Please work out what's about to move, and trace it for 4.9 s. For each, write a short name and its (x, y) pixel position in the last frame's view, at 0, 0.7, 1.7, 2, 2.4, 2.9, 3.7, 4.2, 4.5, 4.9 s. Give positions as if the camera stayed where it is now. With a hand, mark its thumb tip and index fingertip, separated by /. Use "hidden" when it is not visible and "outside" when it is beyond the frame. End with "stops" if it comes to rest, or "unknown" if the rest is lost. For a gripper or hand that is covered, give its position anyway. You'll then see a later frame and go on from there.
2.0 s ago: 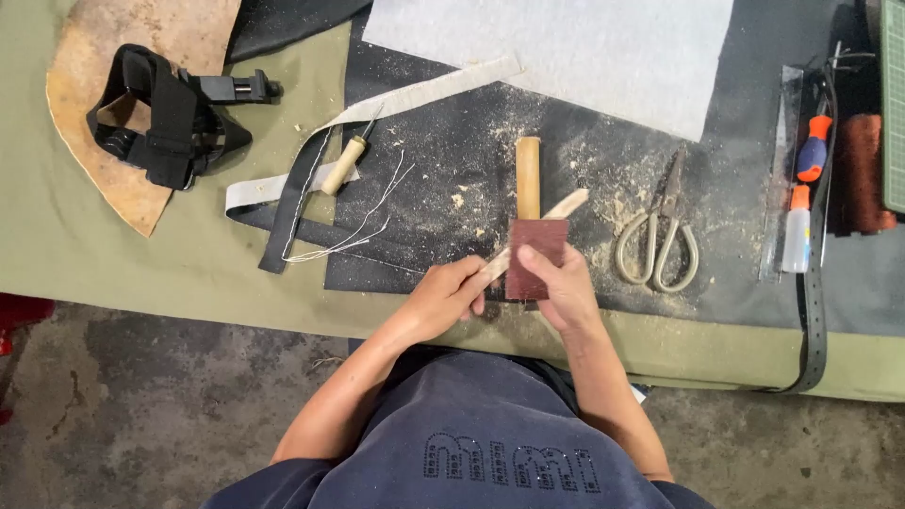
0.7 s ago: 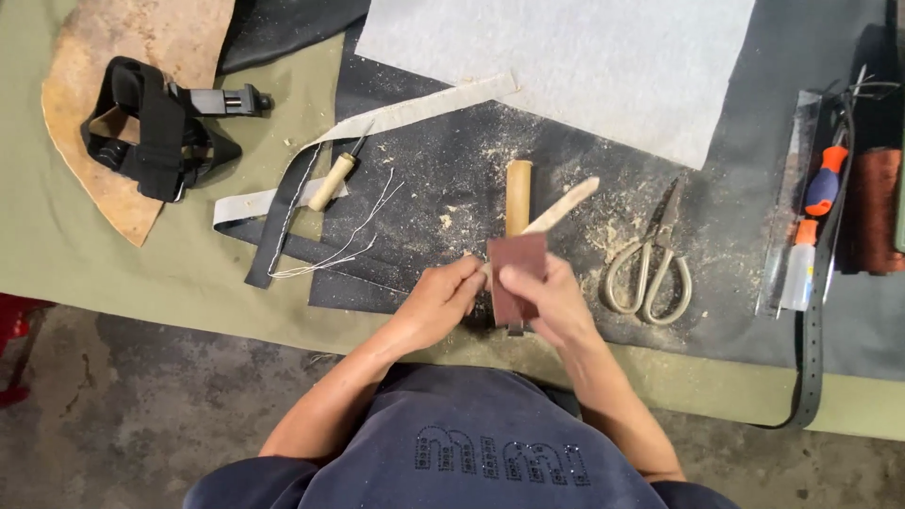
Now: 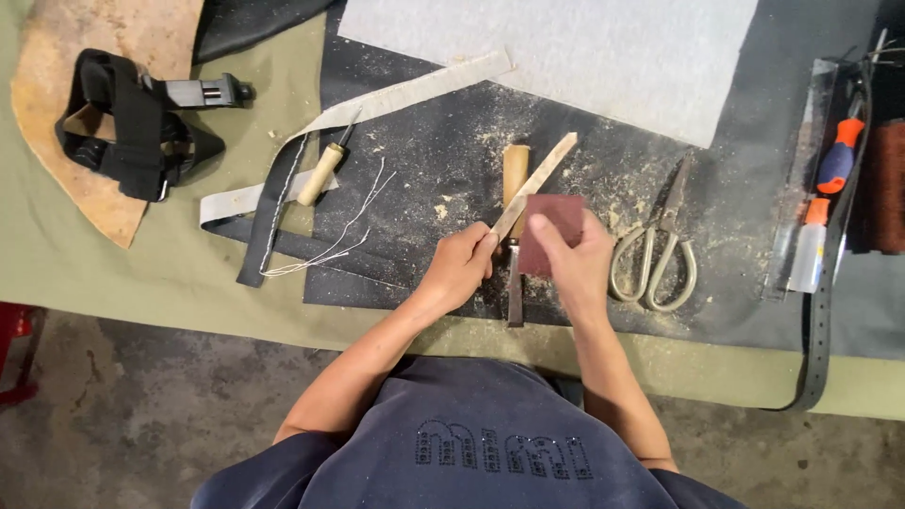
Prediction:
reddish-brown sandpaper block: (550, 235) (532, 226) (527, 228) (540, 221) (549, 218) (580, 160) (551, 153) (564, 167) (546, 195) (560, 184)
narrow beige leather strip: (515, 208) (504, 224) (535, 187) (510, 219) (501, 218) (507, 215) (501, 226) (498, 220) (501, 223) (508, 219)
left hand: (490, 237)/(497, 256) (492, 234)/(501, 254) (491, 240)/(499, 258) (495, 241)/(500, 258) (472, 250)/(485, 264) (485, 238)/(496, 257) (492, 238)/(500, 258) (483, 237)/(492, 260) (488, 234)/(500, 254) (493, 233)/(504, 251)
right hand: (519, 217)/(538, 213) (512, 214)/(527, 208) (514, 202)/(528, 197) (514, 208)/(528, 200) (522, 202)/(531, 192) (557, 145)/(573, 141) (529, 136)/(554, 137) (534, 150)/(553, 153) (523, 183)/(544, 183) (532, 165)/(544, 160)

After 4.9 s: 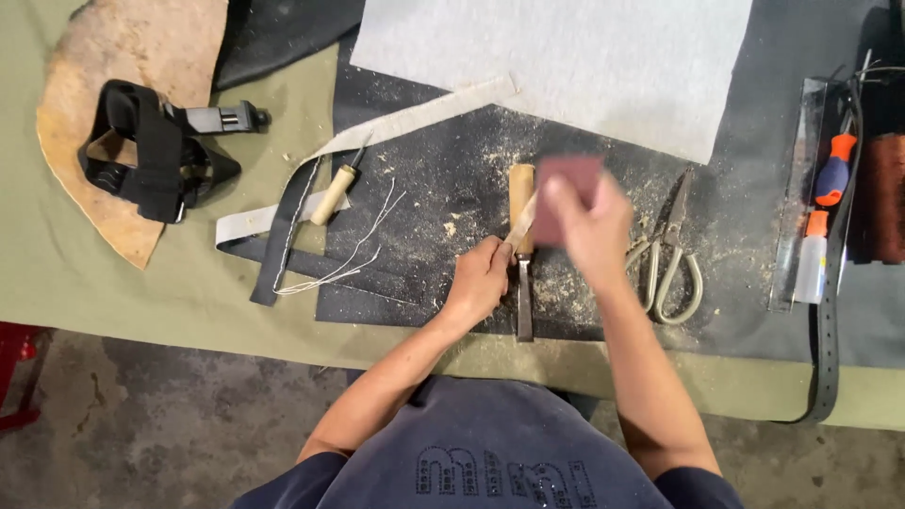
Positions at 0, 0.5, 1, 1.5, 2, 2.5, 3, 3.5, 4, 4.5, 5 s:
reddish-brown sandpaper block: (568, 199) (548, 193) (576, 170) (541, 215) (581, 160) (537, 220) (577, 162) (584, 188) (548, 211) (563, 175) (543, 217)
right hand: (542, 181)/(553, 176) (521, 180)/(537, 176) (548, 147)/(562, 147) (515, 205)/(531, 205) (560, 139)/(578, 141) (510, 209)/(524, 205) (547, 146)/(572, 146) (550, 164)/(562, 159) (516, 200)/(535, 194) (543, 158)/(556, 158) (532, 203)/(538, 197)

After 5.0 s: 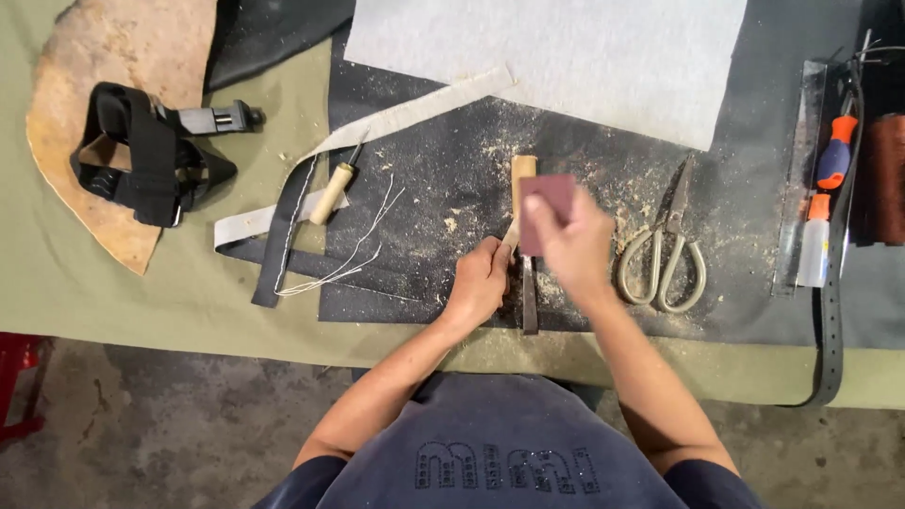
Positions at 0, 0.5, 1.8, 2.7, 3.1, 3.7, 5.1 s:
reddish-brown sandpaper block: (546, 213) (558, 171) (582, 200) (558, 241) (582, 257) (633, 227) (591, 228)
narrow beige leather strip: (511, 236) (516, 235) (518, 229) (517, 266) (523, 243) (499, 241) (523, 275)
left hand: (500, 248)/(510, 264) (501, 249)/(511, 265) (502, 248)/(512, 267) (503, 281)/(511, 300) (499, 267)/(511, 287) (473, 269)/(489, 286) (496, 298)/(502, 319)
right hand: (534, 199)/(541, 194) (539, 156)/(557, 153) (556, 182)/(565, 175) (535, 223)/(540, 219) (563, 245)/(566, 213) (615, 215)/(633, 203) (570, 213)/(571, 208)

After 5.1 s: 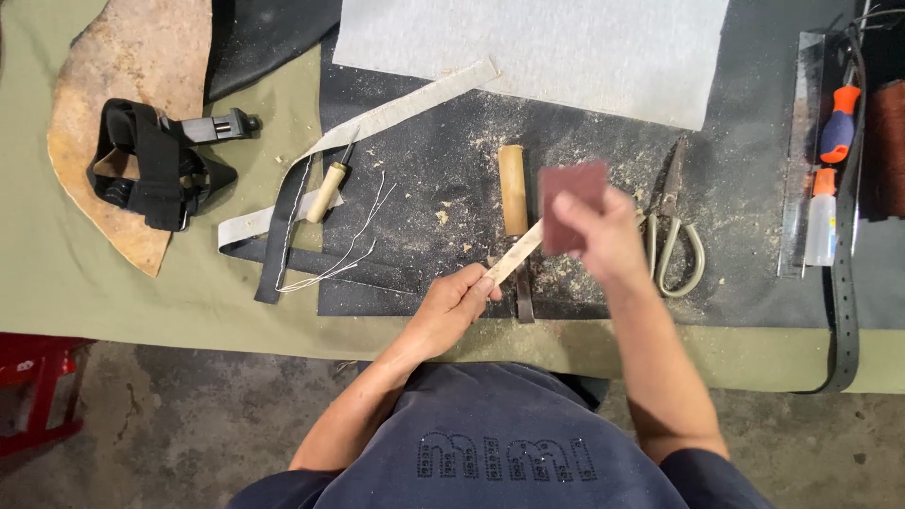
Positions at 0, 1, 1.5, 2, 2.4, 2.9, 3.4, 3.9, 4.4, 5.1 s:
reddish-brown sandpaper block: (573, 206) (527, 262) (579, 225) (616, 193) (629, 173) (535, 251) (521, 271) (549, 272) (599, 225) (519, 290)
narrow beige leather strip: (512, 259) (505, 232) (491, 234) (500, 237) (511, 260) (499, 264) (486, 277) (492, 244) (495, 240) (488, 270)
left hand: (486, 283)/(494, 303) (474, 269)/(486, 287) (466, 264)/(479, 285) (471, 272)/(482, 292) (474, 280)/(479, 304) (486, 271)/(479, 293) (480, 277)/(473, 294) (465, 265)/(464, 290) (475, 277)/(479, 293) (476, 287)/(482, 295)
right hand: (550, 192)/(553, 188) (501, 275)/(506, 231) (536, 246)/(559, 227) (583, 188)/(607, 180) (607, 163)/(615, 158) (513, 255)/(518, 225) (498, 282)/(507, 252) (520, 291)/(523, 231) (562, 229)/(569, 213) (498, 297)/(496, 244)

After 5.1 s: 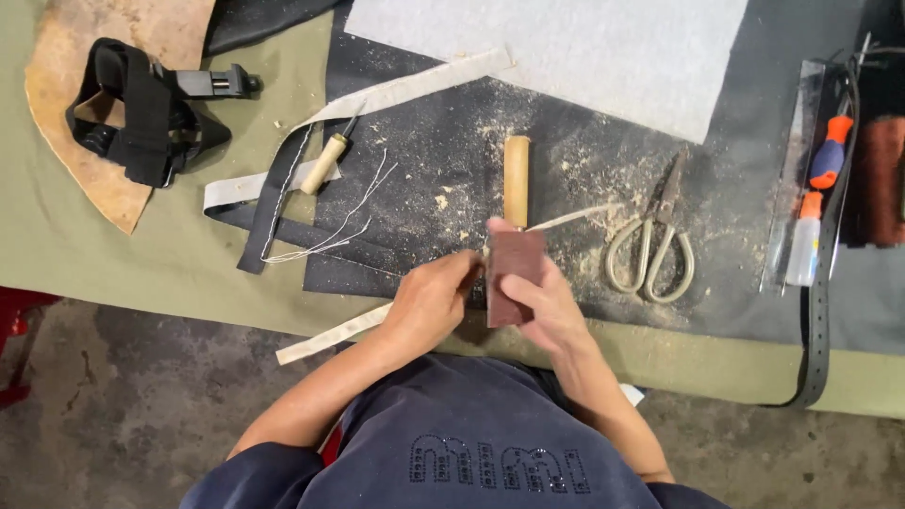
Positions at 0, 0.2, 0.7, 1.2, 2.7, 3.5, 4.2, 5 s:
reddish-brown sandpaper block: (515, 277) (551, 251) (510, 314) (495, 305) (642, 208) (621, 174) (532, 237) (518, 246)
narrow beige leather strip: (484, 256) (488, 277) (550, 263) (503, 250) (517, 249) (490, 251) (481, 259) (477, 262)
left hand: (470, 272)/(475, 280) (462, 295)/(463, 308) (461, 322)/(461, 332) (454, 297)/(455, 310) (457, 277)/(459, 294) (407, 293)/(411, 314) (425, 295)/(428, 317) (444, 286)/(448, 306)
right hand: (493, 282)/(495, 230) (534, 251)/(543, 226) (481, 311)/(494, 284) (464, 308)/(473, 264) (631, 191)/(639, 185) (620, 158)/(629, 151) (504, 220)/(523, 207) (499, 233)/(515, 220)

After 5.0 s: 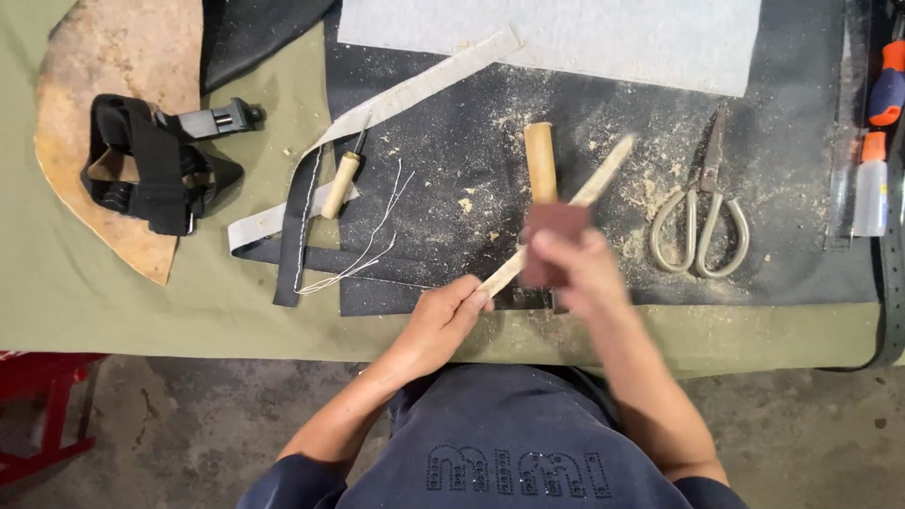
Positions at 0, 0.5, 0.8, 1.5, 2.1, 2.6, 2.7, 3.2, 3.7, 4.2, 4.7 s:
reddish-brown sandpaper block: (554, 245) (564, 269) (584, 221) (574, 229) (562, 300) (536, 273) (525, 279) (769, 129) (520, 263) (701, 163) (581, 204)
narrow beige leather strip: (512, 266) (526, 238) (528, 255) (527, 253) (485, 208) (566, 224) (553, 225) (518, 239) (556, 216) (492, 227) (509, 249)
left hand: (481, 296)/(488, 315) (484, 280)/(495, 301) (478, 301)/(482, 323) (478, 297)/(483, 319) (473, 264)/(487, 268) (484, 276)/(498, 279) (488, 286)/(495, 291) (444, 313)/(450, 331) (479, 291)/(487, 310) (435, 299)/(448, 320) (436, 320)/(447, 341)
right hand: (533, 235)/(546, 216) (536, 272)/(544, 248) (559, 211)/(576, 202) (547, 210)/(566, 206) (530, 317)/(555, 246) (517, 275)/(521, 257) (505, 280)/(510, 259) (763, 110)/(770, 108) (503, 265)/(503, 248) (643, 167)/(658, 155) (558, 189)/(566, 183)

